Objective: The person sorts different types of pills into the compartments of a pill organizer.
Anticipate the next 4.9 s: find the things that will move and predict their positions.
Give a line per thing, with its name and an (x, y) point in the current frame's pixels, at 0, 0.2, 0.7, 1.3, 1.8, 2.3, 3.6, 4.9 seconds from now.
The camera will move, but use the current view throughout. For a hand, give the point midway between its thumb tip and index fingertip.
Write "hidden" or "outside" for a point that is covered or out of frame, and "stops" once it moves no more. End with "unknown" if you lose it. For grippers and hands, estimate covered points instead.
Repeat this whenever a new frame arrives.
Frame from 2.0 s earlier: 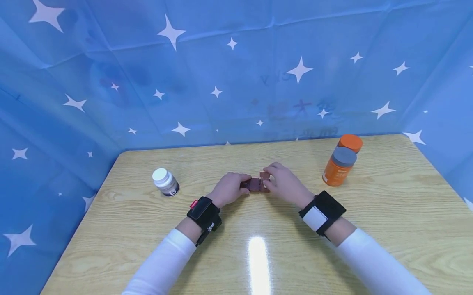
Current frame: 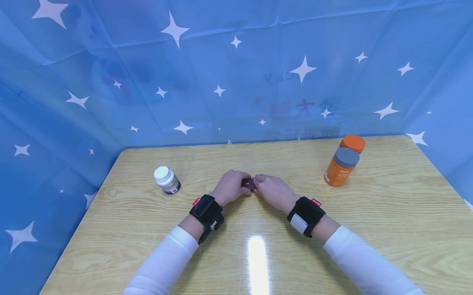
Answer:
orange pill bottle: (338, 173) (338, 173) (338, 173) (338, 173) (338, 173) (338, 173) (338, 173) (264, 239)
gray bottle cap with orange underside: (347, 157) (347, 157) (347, 157) (347, 157) (347, 157) (347, 157) (346, 157) (264, 223)
left hand: (251, 185) (252, 185) (252, 185) (251, 186) (251, 186) (252, 187) (238, 188) (236, 195)
right hand: (254, 187) (253, 186) (255, 185) (254, 180) (256, 167) (256, 169) (340, 164) (259, 230)

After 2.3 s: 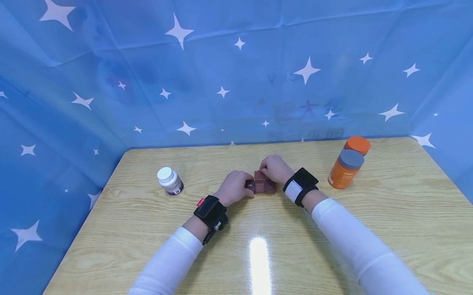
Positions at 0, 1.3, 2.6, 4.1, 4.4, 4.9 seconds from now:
orange pill bottle: (343, 175) (343, 175) (267, 242) stops
gray bottle cap with orange underside: (352, 159) (351, 159) (267, 225) (267, 227) (267, 227) (267, 231)
left hand: (254, 188) (241, 189) (239, 197) (276, 233) stops
right hand: (259, 170) (345, 166) (262, 232) (294, 200) (267, 216) (257, 231)

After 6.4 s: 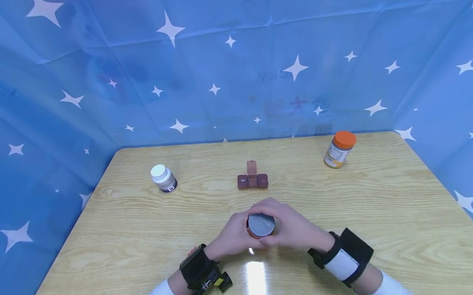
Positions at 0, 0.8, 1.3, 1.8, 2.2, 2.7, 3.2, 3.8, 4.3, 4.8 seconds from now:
gray bottle cap with orange underside: (261, 224) (261, 222) (261, 222) (261, 222) (261, 221) (261, 221) (262, 221) (261, 221) (314, 208) hidden
right hand: (252, 225) (258, 216) (255, 221) (257, 215) (258, 220) (257, 222) (258, 220) (258, 219) (308, 210) (353, 221)

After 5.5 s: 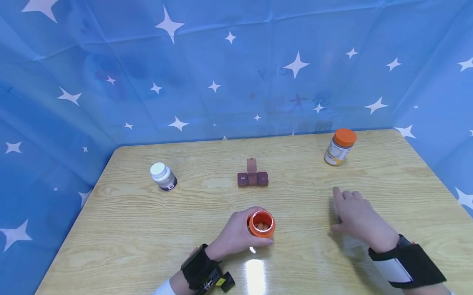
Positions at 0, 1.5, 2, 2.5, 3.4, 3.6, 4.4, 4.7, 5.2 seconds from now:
orange pill bottle: (262, 228) (262, 228) (261, 226) (275, 192) (273, 166) (272, 165) (268, 164) stops
left hand: (271, 228) (245, 180) stops

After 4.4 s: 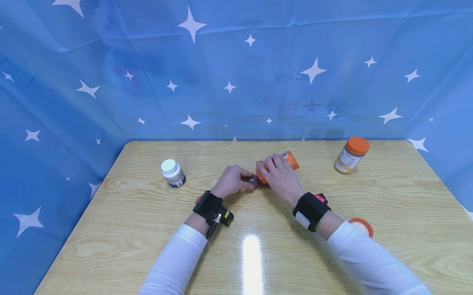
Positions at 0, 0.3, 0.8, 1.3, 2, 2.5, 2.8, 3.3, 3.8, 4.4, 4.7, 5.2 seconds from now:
orange pill bottle: (279, 167) (278, 167) (278, 167) (276, 166) (277, 165) (279, 167) (278, 171) (271, 214) stops
left hand: (254, 181) (254, 181) (253, 181) (254, 181) (254, 181) (253, 181) (253, 180) (253, 180) (253, 180) (263, 195) (274, 204) (279, 211)
right hand: (266, 170) (265, 168) (264, 168) (263, 169) (264, 170) (266, 169) (273, 171) (265, 207) (264, 212) (263, 213) (265, 213) (268, 216)

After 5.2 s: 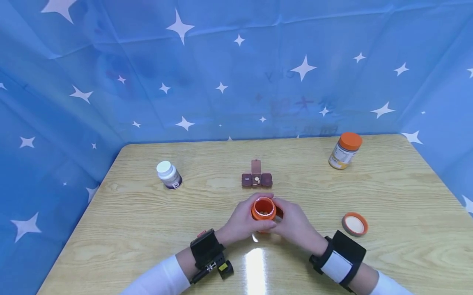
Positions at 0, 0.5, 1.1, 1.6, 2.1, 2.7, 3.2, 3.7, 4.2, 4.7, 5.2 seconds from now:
gray bottle cap with orange underside: (355, 225) (343, 221) (330, 216) (281, 202) (262, 208) (260, 209) (259, 205) (264, 208) stops
right hand: (262, 214) (332, 218) (326, 221) (276, 200) (254, 213) (254, 209) (255, 204) (259, 207) (256, 210) stops

